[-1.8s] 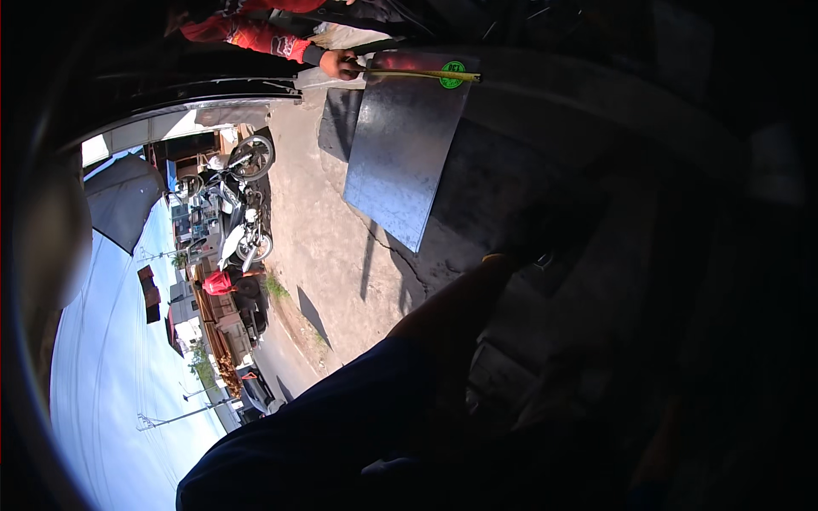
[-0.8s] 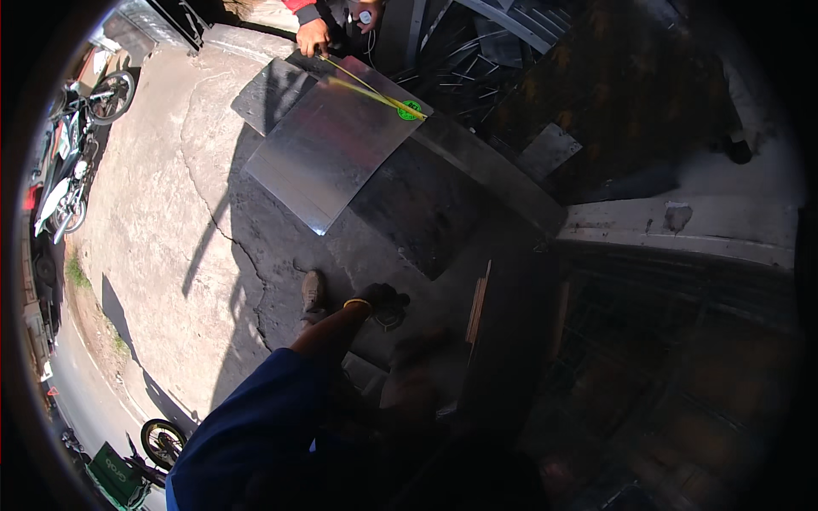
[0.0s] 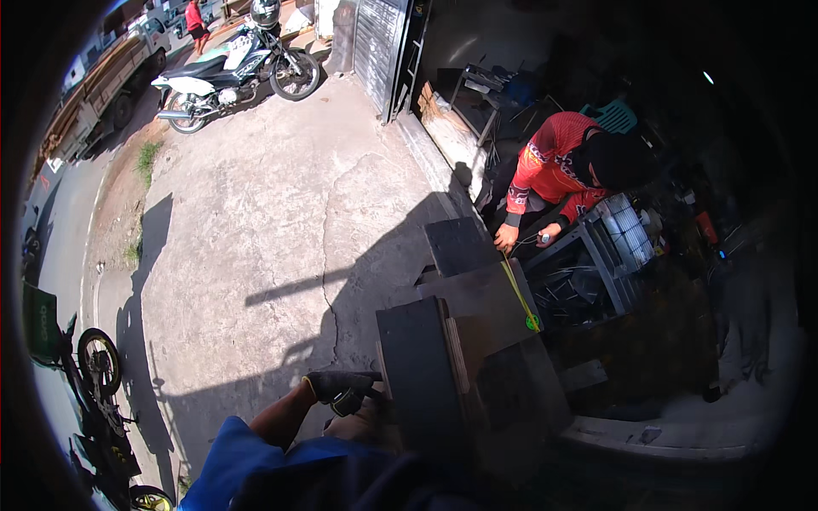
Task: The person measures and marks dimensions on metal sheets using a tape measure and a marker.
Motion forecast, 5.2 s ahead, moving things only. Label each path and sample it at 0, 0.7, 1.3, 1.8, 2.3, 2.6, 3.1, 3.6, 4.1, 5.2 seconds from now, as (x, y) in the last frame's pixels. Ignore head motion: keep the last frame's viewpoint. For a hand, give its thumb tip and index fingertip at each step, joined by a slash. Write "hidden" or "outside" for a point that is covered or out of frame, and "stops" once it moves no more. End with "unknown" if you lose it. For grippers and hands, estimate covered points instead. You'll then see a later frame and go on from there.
black and yellow tape measure: (346, 401) (325, 377) (316, 318) (322, 329) (328, 341) (333, 349) (368, 285) (440, 299) (455, 322) (474, 338)
long dark wooden bench: (422, 381) (372, 352) (348, 380) (354, 393) (355, 408) (372, 413) (380, 428) (380, 428) (380, 428) hidden
left hand: (363, 385)/(376, 387) (336, 335)/(345, 348) (333, 310)/(332, 307) (333, 332)/(328, 329) (328, 338)/(322, 335) (344, 348)/(348, 352) (395, 276)/(380, 294) (456, 295)/(447, 306) (461, 321)/(459, 321) (481, 338)/(488, 334)
right hand: (461, 487)/(472, 462) (427, 440)/(433, 434) (361, 424)/(371, 422) (380, 419)/(385, 422) (375, 416)/(377, 418) (342, 381)/(341, 381) (365, 436)/(367, 436) (374, 472)/(381, 480) (492, 459)/(502, 456) (498, 364)/(503, 361)

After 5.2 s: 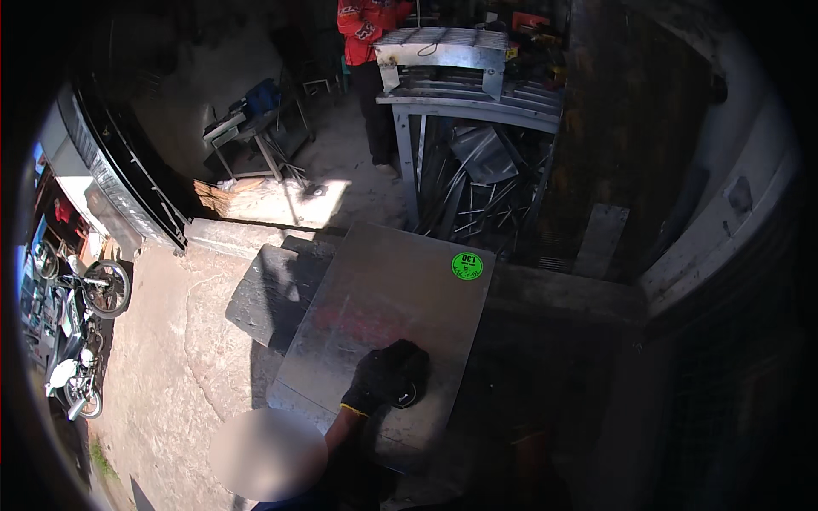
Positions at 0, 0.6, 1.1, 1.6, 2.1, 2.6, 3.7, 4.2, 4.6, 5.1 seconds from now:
black and yellow tape measure: (405, 391) (413, 402) (509, 428) (580, 424) stops
left hand: (420, 374)/(423, 359) (419, 365)/(420, 358) (487, 416)/(499, 397) (479, 424)/(479, 399) (434, 422)/(434, 397) (310, 366)/(287, 354) (289, 373)/(286, 372) (273, 404)/(277, 390) (281, 412)/(279, 389) (263, 383)/(266, 388)
right hand: (489, 376)/(491, 364) (461, 407)/(462, 394) (522, 434)/(535, 406) (590, 408)/(602, 389) (553, 429)/(564, 407) (435, 466)/(434, 453) (443, 453)/(448, 450) (449, 454)/(449, 447) (437, 455)/(438, 452) (429, 454)/(437, 449)

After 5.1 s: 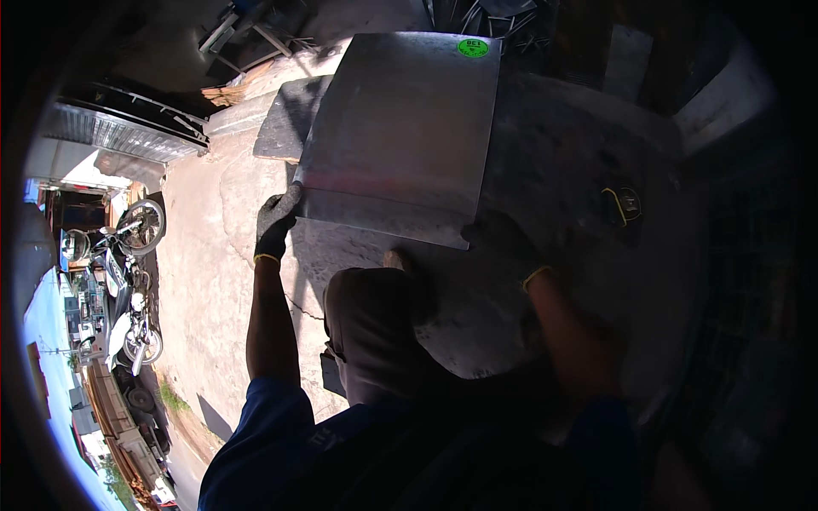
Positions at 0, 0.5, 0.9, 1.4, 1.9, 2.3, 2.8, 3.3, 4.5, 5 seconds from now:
black and yellow tape measure: (621, 206) (621, 206) (618, 202) (615, 198) (612, 194) (665, 191) (582, 196) (573, 195) (515, 233) (450, 242)
metal sheet with green sticker: (401, 134) (414, 157) (443, 169) (476, 169) (468, 160) (489, 167) (500, 154) (504, 161) stops
left hand: (292, 193)/(296, 200) (309, 259)/(328, 233) (417, 285)/(423, 274) (449, 234)/(471, 237) (468, 230)/(484, 237) (525, 259)/(523, 260) (551, 255)/(554, 255) (530, 219)/(541, 197) (515, 265)/(530, 219) (441, 233)/(448, 215)
right hand: (464, 234)/(473, 234) (540, 214)/(527, 202) (596, 167)/(597, 139) (596, 157)/(614, 145) (606, 200)/(619, 194) (675, 189)/(669, 177) (575, 195)/(599, 177) (572, 202)/(599, 180) (540, 235)/(537, 218) (640, 240)/(635, 243)

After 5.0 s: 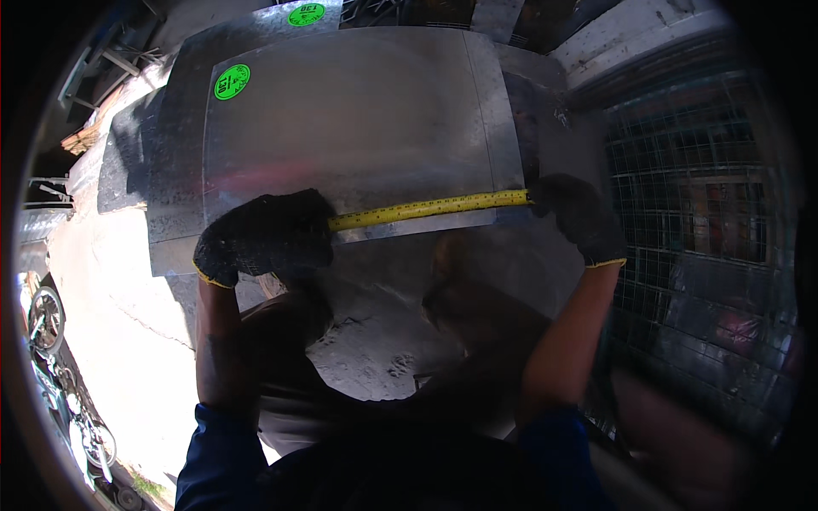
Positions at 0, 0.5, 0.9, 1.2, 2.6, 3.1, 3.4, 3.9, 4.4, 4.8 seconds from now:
black and yellow tape measure: (304, 259) (284, 280) (279, 278) (198, 284) (188, 289) (179, 294) (184, 287) (183, 288) (187, 291) (192, 288)
left hand: (292, 249)/(295, 224) (303, 253)/(309, 244) (290, 256)/(297, 247) (216, 248)/(212, 260) (167, 263)/(166, 273) (183, 255)/(178, 268) (192, 249)/(190, 269) (189, 251)/(187, 266) (193, 255)/(185, 268) (190, 256)/(183, 257)
right hand: (539, 193)/(532, 198) (531, 207)/(536, 213) (535, 200)/(543, 203) (513, 187)/(523, 189) (544, 186)/(550, 179) (565, 214)/(556, 206) (538, 218)/(539, 219) (534, 221)/(535, 218) (538, 215)/(542, 218) (548, 214)/(548, 218)

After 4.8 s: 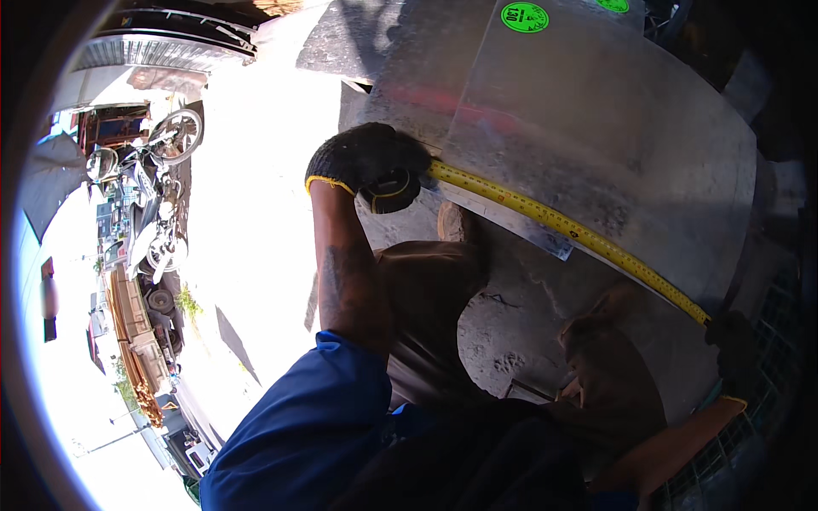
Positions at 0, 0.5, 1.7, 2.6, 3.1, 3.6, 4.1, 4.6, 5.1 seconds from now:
black and yellow tape measure: (390, 189) (390, 190) (459, 236) (486, 234) stops
left hand: (396, 156)/(386, 152) (383, 155)/(376, 146) (396, 171)/(400, 154) (531, 212)/(516, 200) (513, 200)/(502, 177) (526, 216)/(515, 186) (543, 219)/(515, 192) (541, 219)/(514, 195) (532, 222)/(510, 199)
right hand: (720, 329)/(717, 332) (726, 336)/(721, 325) (705, 316)/(715, 311) (667, 302)/(692, 285) (665, 304)/(692, 290) (667, 308)/(691, 294) (668, 304)/(691, 289) (666, 299)/(686, 282) (613, 274)/(637, 252)

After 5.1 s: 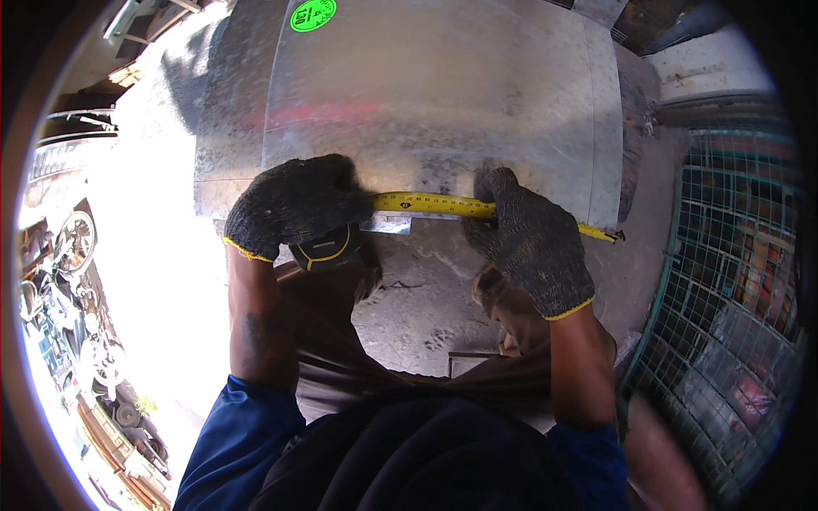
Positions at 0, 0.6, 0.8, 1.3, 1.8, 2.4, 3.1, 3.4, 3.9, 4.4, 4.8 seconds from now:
left hand: (365, 211)/(341, 197) (367, 209)/(342, 200) (370, 209)/(343, 197) (368, 209)/(344, 198) (369, 213)/(345, 191) (365, 207)/(347, 195) (364, 207)/(342, 198) (350, 204)/(342, 196) (313, 195)/(313, 181) (296, 189)/(298, 175) (281, 182)/(284, 171)
right hand: (473, 226)/(493, 194) (457, 223)/(489, 190) (459, 222)/(490, 190) (467, 224)/(488, 194) (470, 222)/(491, 193) (482, 217)/(488, 192) (471, 216)/(488, 196) (475, 215)/(488, 191) (481, 216)/(495, 196) (661, 172)/(661, 151) (632, 229)/(624, 232)

